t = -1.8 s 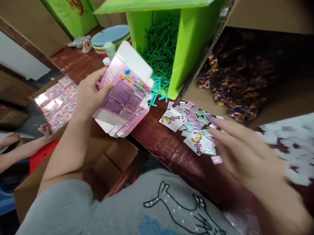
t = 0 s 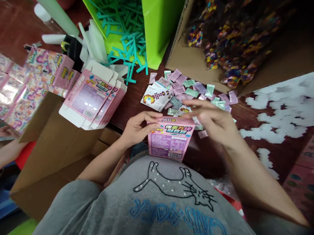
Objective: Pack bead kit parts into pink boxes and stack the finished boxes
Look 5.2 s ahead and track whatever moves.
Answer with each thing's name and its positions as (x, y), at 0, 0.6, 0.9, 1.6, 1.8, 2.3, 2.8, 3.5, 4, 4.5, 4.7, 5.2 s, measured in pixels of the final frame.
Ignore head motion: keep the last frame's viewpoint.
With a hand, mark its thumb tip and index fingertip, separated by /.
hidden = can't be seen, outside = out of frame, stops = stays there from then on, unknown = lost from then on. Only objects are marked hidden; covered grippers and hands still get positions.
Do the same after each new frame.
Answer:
pink bead kit box: (170, 138) (146, 128) (148, 126) (152, 125) (152, 127) (147, 129) stops
bag of colorful beads: hidden hidden hidden hidden hidden hidden hidden (243, 34) (180, 103) (189, 103) (255, 112) (264, 127)
white pattern card: hidden hidden hidden hidden hidden hidden (158, 94) (157, 90) (157, 91) (172, 98) (251, 99) (267, 133)
white plastic pegboard: hidden hidden hidden hidden hidden hidden hidden hidden hidden (305, 143) (279, 136) (250, 129)
left hand: (159, 125)/(155, 123) (125, 118)/(120, 120) (129, 115)/(126, 116) (140, 111)/(138, 103) (147, 121)/(145, 100) (154, 102)/(152, 84) (150, 84)/(149, 87) (147, 83)/(145, 83) (156, 83)/(146, 93) (170, 91)/(157, 99) (163, 89)/(157, 88) (232, 144)/(233, 126)
right hand: (189, 113)/(179, 112) (160, 91)/(159, 89) (153, 100)/(158, 89) (154, 94)/(144, 88) (154, 96)/(150, 93) (159, 92)/(161, 68) (216, 42)/(223, 30) (290, 15)/(273, 15) (195, 83)/(187, 90) (200, 109)/(197, 92) (269, 120)/(264, 110) (273, 127)/(282, 127)

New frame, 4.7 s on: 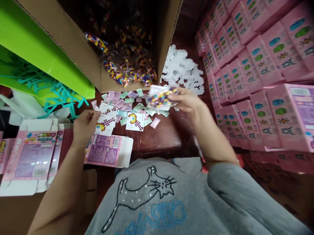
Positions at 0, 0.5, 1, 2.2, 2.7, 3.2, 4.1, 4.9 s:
pink bead kit box: (108, 150) (108, 150) (108, 150) (96, 154) (101, 167) (98, 153) (107, 146) (113, 153)
bag of colorful beads: (161, 99) (186, 100) (189, 105) (85, 154) (106, 161) (102, 147) hidden hidden
white pattern card: (158, 91) (192, 103) (187, 99) hidden hidden hidden hidden hidden
white plastic pegboard: (181, 105) (179, 106) (174, 117) hidden hidden hidden hidden hidden
teal plastic tweezers: hidden hidden hidden hidden hidden (52, 153) (100, 157) hidden
left hand: (101, 113)/(98, 115) (170, 123)/(166, 111) (151, 156)/(154, 124) (113, 160)/(75, 158) (99, 186)/(84, 156) (95, 169)/(85, 154) (105, 159)/(91, 152) (121, 165)/(109, 150)
right hand: (166, 100)/(166, 94) (188, 98)/(192, 95) (187, 105)/(193, 95) (96, 161)/(82, 142) (75, 119)/(74, 121) (72, 151)/(46, 158) (136, 106)/(134, 107) (119, 157)/(115, 149)

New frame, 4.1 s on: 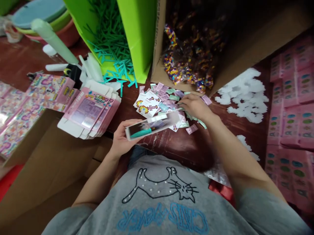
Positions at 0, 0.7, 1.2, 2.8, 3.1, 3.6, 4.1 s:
pink bead kit box: (152, 126) (160, 137) (170, 151) hidden hidden hidden hidden
pink bead kit box: (86, 110) (86, 110) (86, 110) (86, 110) (99, 113) (129, 122) (161, 124)
left hand: (144, 137)/(136, 125) (159, 149)/(152, 131) (158, 147)/(157, 134) unknown
right hand: (180, 103)/(177, 104) (167, 140)/(166, 131) (183, 145)/(180, 138) unknown

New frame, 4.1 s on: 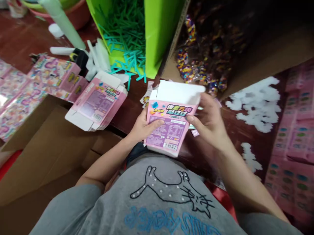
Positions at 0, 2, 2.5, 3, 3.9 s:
pink bead kit box: (171, 123) (142, 118) (147, 130) (152, 133) (166, 122)
bag of colorful beads: hidden hidden (187, 113) (268, 99) (240, 154)
white pattern card: hidden hidden (194, 119) (212, 137) (242, 169)
white plastic pegboard: (250, 158) (250, 158) (250, 158) (250, 158) (250, 179)
left hand: (164, 122)/(159, 107) (124, 112)/(118, 115) (137, 136)/(135, 117) (143, 139)/(151, 119) (162, 127)/(156, 111)

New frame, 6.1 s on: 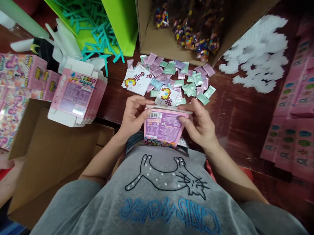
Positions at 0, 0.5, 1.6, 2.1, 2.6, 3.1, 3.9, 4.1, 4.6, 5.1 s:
pink bead kit box: (74, 95) (74, 95) hidden hidden (169, 104) (163, 106) (163, 115) (162, 118) (151, 117) (133, 117)
left hand: (151, 111)/(148, 103) (149, 114)/(146, 112) unknown
right hand: (181, 121)/(184, 103) (172, 115)/(171, 113) unknown

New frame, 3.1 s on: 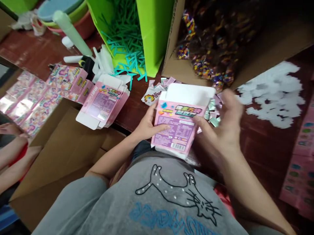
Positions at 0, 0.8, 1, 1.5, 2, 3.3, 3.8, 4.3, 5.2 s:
pink bead kit box: (179, 123) (180, 131) (178, 133) (167, 130) (147, 127) (151, 124) (157, 131) (155, 135) (170, 130)
bag of colorful beads: hidden hidden hidden hidden hidden (210, 43) (187, 110) (194, 140) (163, 135)
white pattern card: (155, 96) (155, 96) (155, 96) (155, 96) (155, 96) (156, 93) (178, 119) (190, 145) (173, 137)
left hand: (171, 128)/(167, 103) (173, 114)/(170, 112) (171, 113)/(168, 114) (158, 121)/(155, 118) (128, 119)/(125, 119) (152, 84)/(151, 91) (151, 138)/(162, 112) (150, 147)/(159, 123) (168, 160)/(157, 116)
right hand: (190, 119)/(211, 95) (194, 116)/(195, 115) (190, 116)/(191, 115) (178, 104)/(175, 111) (153, 98)/(157, 90) (212, 45)/(207, 51) (185, 97)/(184, 97) (187, 128)/(182, 125) (256, 87)/(259, 75)

